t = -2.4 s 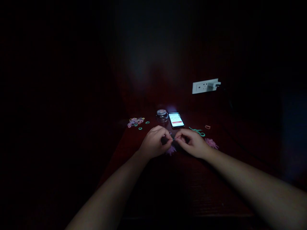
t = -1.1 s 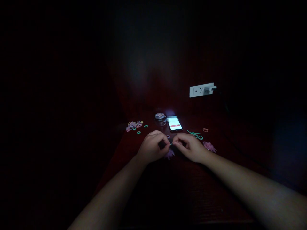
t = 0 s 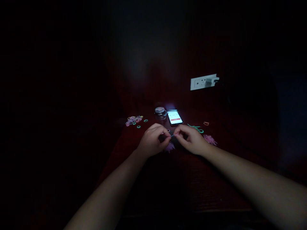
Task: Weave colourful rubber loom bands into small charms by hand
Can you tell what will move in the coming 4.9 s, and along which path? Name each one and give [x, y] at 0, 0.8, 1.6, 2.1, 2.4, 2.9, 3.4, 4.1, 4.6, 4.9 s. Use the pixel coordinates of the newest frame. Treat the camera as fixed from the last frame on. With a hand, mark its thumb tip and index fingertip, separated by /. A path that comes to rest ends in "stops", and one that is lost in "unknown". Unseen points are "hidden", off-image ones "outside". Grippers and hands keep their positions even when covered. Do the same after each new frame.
blue loom band: [172, 135] [172, 136] [181, 132] stops
right hand: [175, 135]/[175, 137] [175, 137]/[174, 137] [186, 133]/[185, 134] [191, 141]/[189, 141] [191, 136]/[188, 138] [191, 133]/[187, 136] [185, 137]/[185, 138] [187, 137]/[189, 138] [184, 131]/[188, 135] [181, 144]/[181, 141]

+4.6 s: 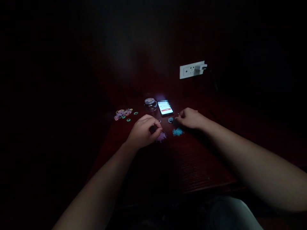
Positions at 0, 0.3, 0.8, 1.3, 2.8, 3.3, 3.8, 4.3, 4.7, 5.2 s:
left hand: [160, 128]/[160, 128] [161, 128]/[160, 128] [161, 128]/[160, 128] [161, 127]/[160, 127] [124, 125]/[122, 122] [128, 120]/[123, 117] [127, 120]/[123, 118] [127, 119]/[126, 121] [125, 118]/[124, 120] [124, 119]/[124, 118]
right hand: [175, 120]/[179, 124] [171, 133]/[172, 130] [173, 133]/[174, 131] [177, 129]/[175, 131] [172, 121]/[170, 122] [172, 123]/[169, 124] [171, 123]/[169, 125] [195, 99]/[191, 97] [188, 106]/[184, 105] [192, 107]/[188, 106]

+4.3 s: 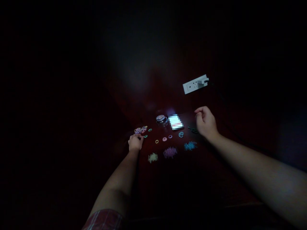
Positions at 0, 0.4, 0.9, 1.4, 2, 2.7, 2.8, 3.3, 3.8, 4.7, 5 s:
green loom band: [200, 131] [200, 131] [200, 131] [200, 131] [198, 130] [195, 129] stops
right hand: [199, 114]/[195, 113] [195, 120]/[191, 119] [200, 120]/[197, 119] [202, 130]/[193, 127] [197, 131]/[194, 131] [195, 131]/[193, 130] [195, 130]/[193, 131] [196, 127]/[194, 127] [196, 126]/[195, 126] [196, 126]/[195, 126] [200, 124]/[195, 123]

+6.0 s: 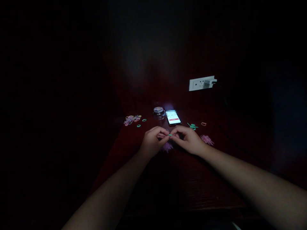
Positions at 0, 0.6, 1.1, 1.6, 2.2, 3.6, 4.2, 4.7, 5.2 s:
green loom band: [170, 135] [170, 138] [169, 136] [168, 136] [169, 135] [170, 134] [171, 136] [171, 135] [182, 125]
right hand: [170, 136]/[170, 137] [172, 135]/[175, 136] [173, 136]/[174, 138] [171, 138]/[172, 137] [173, 136]/[174, 136] [174, 136]/[175, 138] [172, 138]/[173, 139] [174, 135]/[174, 138] [185, 124]/[185, 125]

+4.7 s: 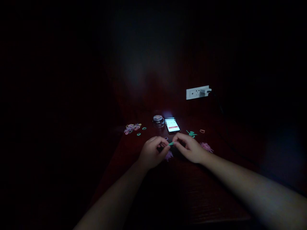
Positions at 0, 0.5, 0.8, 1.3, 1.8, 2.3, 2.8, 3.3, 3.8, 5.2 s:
green loom band: [171, 144] [181, 133] [193, 132] stops
green loom band: [139, 134] [139, 134] [139, 134] [139, 136] [140, 138] [141, 140] [142, 139] [168, 142] [172, 145] [171, 143]
left hand: [169, 147]/[168, 146] [166, 144]/[166, 145] [165, 144]/[165, 144] [146, 140]/[145, 138] [142, 139]/[141, 135] [140, 140]/[142, 137] [140, 139]/[141, 140] [167, 144]/[169, 141] [171, 147]/[170, 146] [169, 144]/[170, 142]
right hand: [174, 143]/[174, 146] [184, 131]/[184, 133] [196, 130]/[195, 131] [197, 124]/[196, 124] [182, 132]/[185, 137] [179, 137]/[182, 142] [177, 138]/[181, 143] [174, 143]/[175, 146] [172, 147]/[175, 150] [173, 142]/[175, 146]

